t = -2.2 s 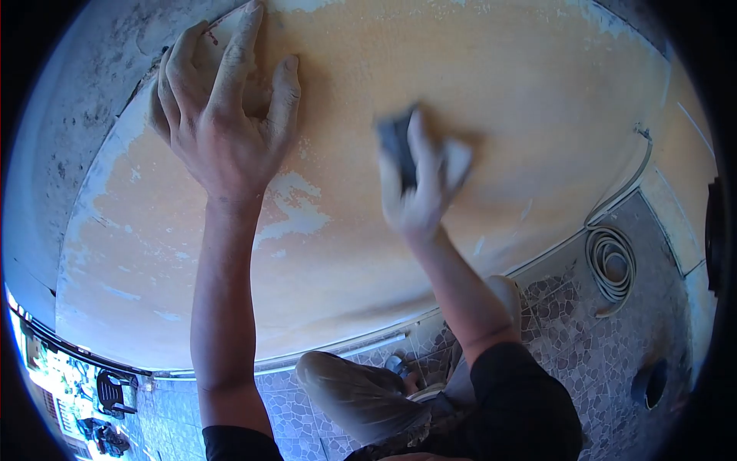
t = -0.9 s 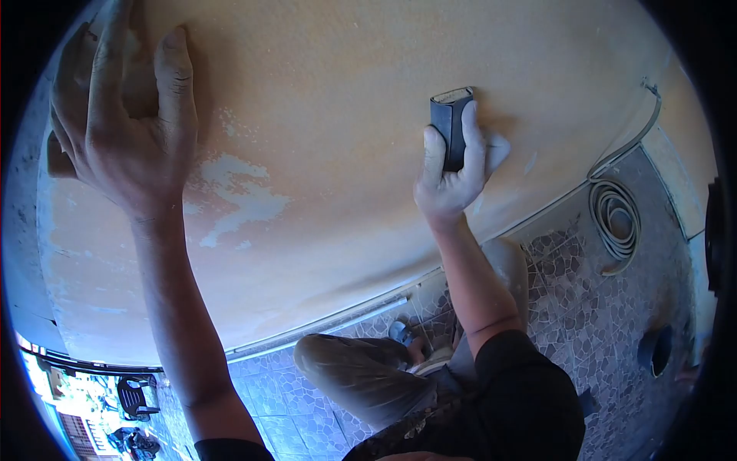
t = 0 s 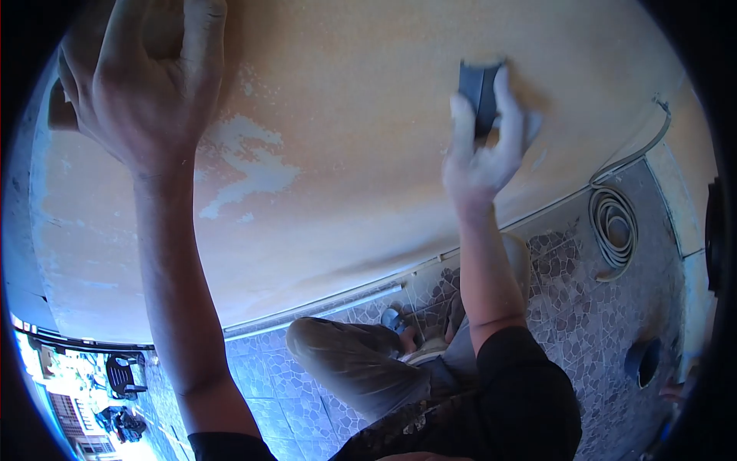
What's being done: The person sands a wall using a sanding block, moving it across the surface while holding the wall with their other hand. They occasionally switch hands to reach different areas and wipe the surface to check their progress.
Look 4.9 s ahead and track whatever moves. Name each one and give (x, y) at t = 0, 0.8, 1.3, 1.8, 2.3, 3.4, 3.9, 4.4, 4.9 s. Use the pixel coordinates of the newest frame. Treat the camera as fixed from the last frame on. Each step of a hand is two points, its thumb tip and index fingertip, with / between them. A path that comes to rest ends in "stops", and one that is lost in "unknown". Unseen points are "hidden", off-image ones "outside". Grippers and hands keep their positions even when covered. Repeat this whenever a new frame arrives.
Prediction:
sandpaper-wrapped wooden sanding block: (480, 98) (351, 218) (339, 211) (428, 268) (402, 273) (396, 158) (393, 166) (316, 10) outside
right hand: (453, 98)/(497, 72) (351, 222)/(342, 215) (335, 222)/(329, 205) (448, 240)/(408, 254) (502, 199)/(454, 197) unknown

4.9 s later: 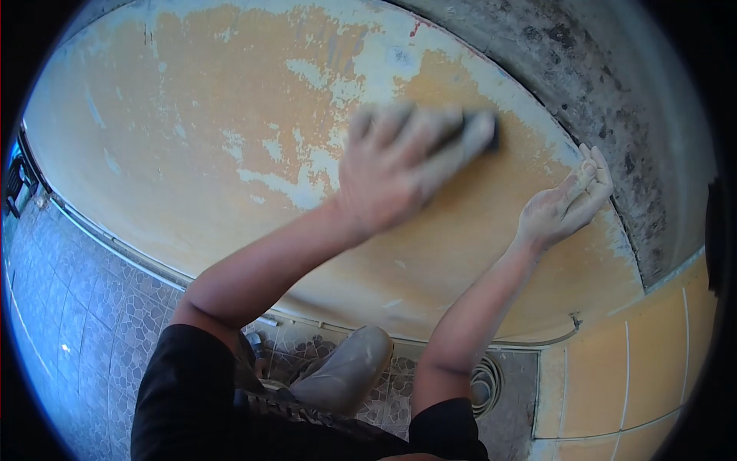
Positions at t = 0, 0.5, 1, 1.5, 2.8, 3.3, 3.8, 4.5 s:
sandpaper-wrapped wooden sanding block: (440, 129) (414, 155) (404, 196) (364, 114) (403, 129) (425, 55) (401, 151) (345, 250)
left hand: (440, 157)/(483, 126) (409, 186)/(451, 149) (401, 220)/(441, 197) (367, 141)/(397, 101) (405, 156)/(452, 119) (434, 91)/(470, 33) (396, 190)/(436, 150) (350, 265)/(379, 262)

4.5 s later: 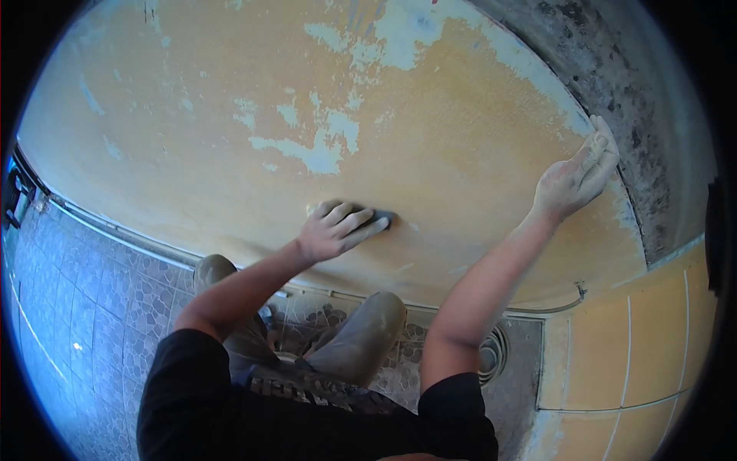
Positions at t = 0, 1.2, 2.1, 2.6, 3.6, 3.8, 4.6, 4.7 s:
sandpaper-wrapped wooden sanding block: (359, 214) (451, 88) (306, 11) (217, 3) (128, 49) (301, 105) outside (353, 49)
left hand: (365, 229)/(395, 225) (455, 122)/(496, 80) (330, 35)/outside (246, 13)/outside (144, 42)/(123, 29) (318, 113)/(343, 77) outside (365, 86)/(385, 36)
right hand: (605, 141)/(594, 122) (600, 141)/(596, 122) (603, 148)/(602, 125) (600, 144)/(602, 123) (601, 137)/(600, 117) (602, 131)/(603, 115) (596, 129)/(595, 115) (602, 131)/(601, 118)

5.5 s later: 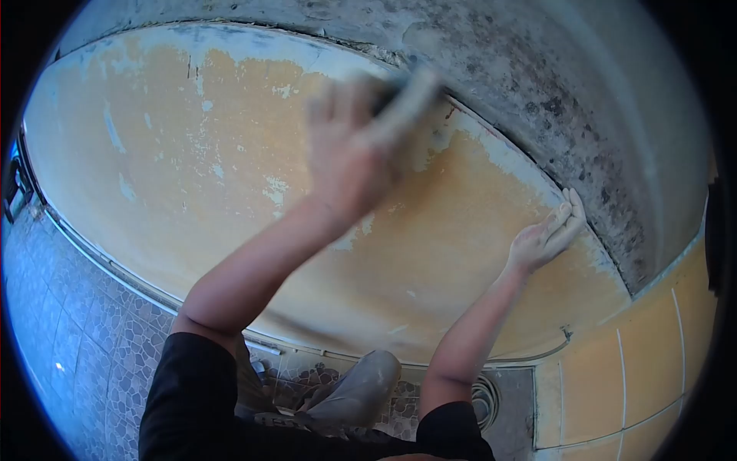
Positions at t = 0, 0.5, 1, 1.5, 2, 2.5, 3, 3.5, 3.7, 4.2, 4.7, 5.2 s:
sandpaper-wrapped wooden sanding block: (391, 95) (347, 141) (328, 317) (330, 338) (400, 302) (400, 289) (401, 271) (435, 223) (380, 275) (379, 287) (393, 292) (418, 263)
left hand: (399, 133)/(431, 79) (354, 168)/(374, 132) (317, 296)/(331, 285) (314, 317)/(328, 312) (268, 307)/(251, 261) (290, 254)/(278, 205) (428, 140)/(435, 77) (421, 136)/(434, 87) stops
right hand: (569, 208)/(571, 193) (565, 202)/(566, 189) (470, 294)/(467, 268) (354, 328)/(329, 305) (381, 295)/(401, 289) (390, 277)/(408, 277) (386, 258)/(423, 260) (413, 210)/(463, 211) (364, 263)/(399, 265) (367, 273)/(399, 274) (382, 277)/(414, 282) (403, 252)/(439, 255)

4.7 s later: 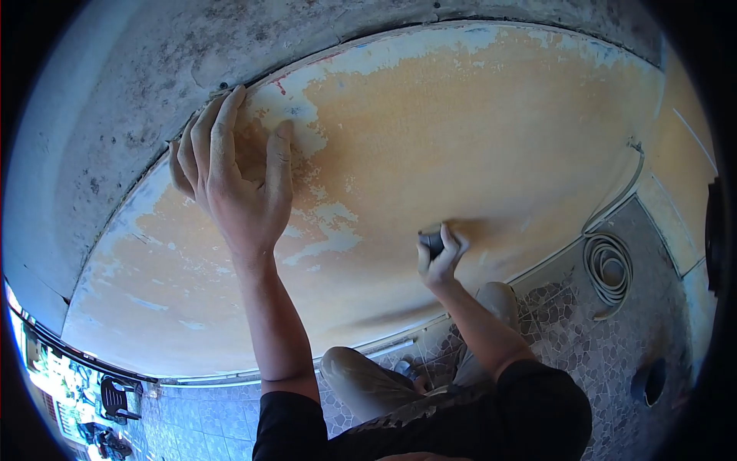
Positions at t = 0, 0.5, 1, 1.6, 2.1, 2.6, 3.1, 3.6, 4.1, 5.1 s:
sandpaper-wrapped wooden sanding block: (433, 242) (425, 205) (389, 140) (359, 184) (311, 148) (258, 97) (273, 87) (328, 166) (337, 244) (370, 269)
left hand: (282, 128)/(242, 93) (284, 125)/(244, 89) (278, 126)/(241, 92) (239, 152)/(206, 116) (223, 158)/(200, 126) (215, 156)/(199, 123) (204, 164)/(200, 122) (218, 153)/(202, 124) (211, 152)/(199, 125) (209, 155)/(200, 126)
right hand: (415, 235)/(443, 220) (407, 205)/(436, 183) (368, 148)/(400, 108) (336, 189)/(365, 153) (292, 150)/(312, 106) (239, 107)/(246, 57) (251, 98)/(264, 43) (309, 167)/(318, 122) (322, 255)/(315, 232) (359, 278)/(356, 259)

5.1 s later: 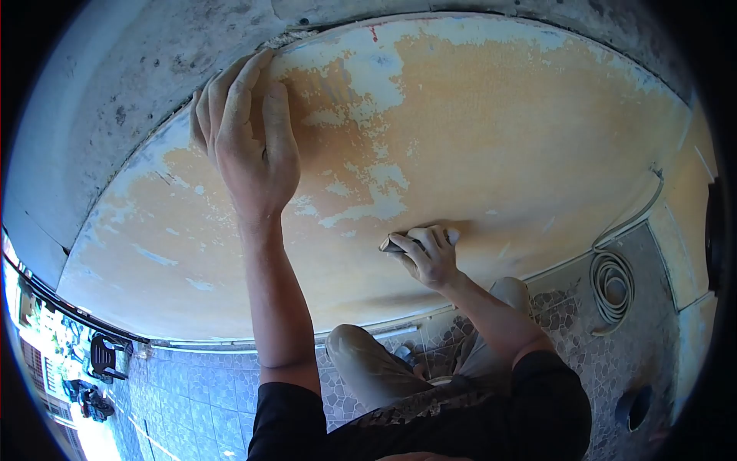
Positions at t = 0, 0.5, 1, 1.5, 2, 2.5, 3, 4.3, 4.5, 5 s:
sandpaper-wrapped wooden sanding block: (403, 243) (383, 228) (356, 223) (347, 192) (323, 155) (349, 153) (537, 111) (502, 217) (502, 218) (499, 226)
left hand: (275, 88)/(271, 56) (255, 90)/(252, 61) (210, 112)/(205, 91) (213, 108)/(209, 88) (209, 105)/(207, 88) (209, 108)/(210, 87) (201, 107)/(202, 92) (211, 96)/(206, 89) (218, 100)/(215, 88) (209, 101)/(202, 88)
right hand: (389, 251)/(391, 230) (370, 240)/(371, 215) (348, 234)/(345, 209) (333, 201)/(334, 176) (311, 169)/(320, 130) (335, 164)/(348, 126) (523, 103)/(549, 89) (499, 207)/(520, 201) (499, 208)/(521, 202) (496, 214)/(515, 214)

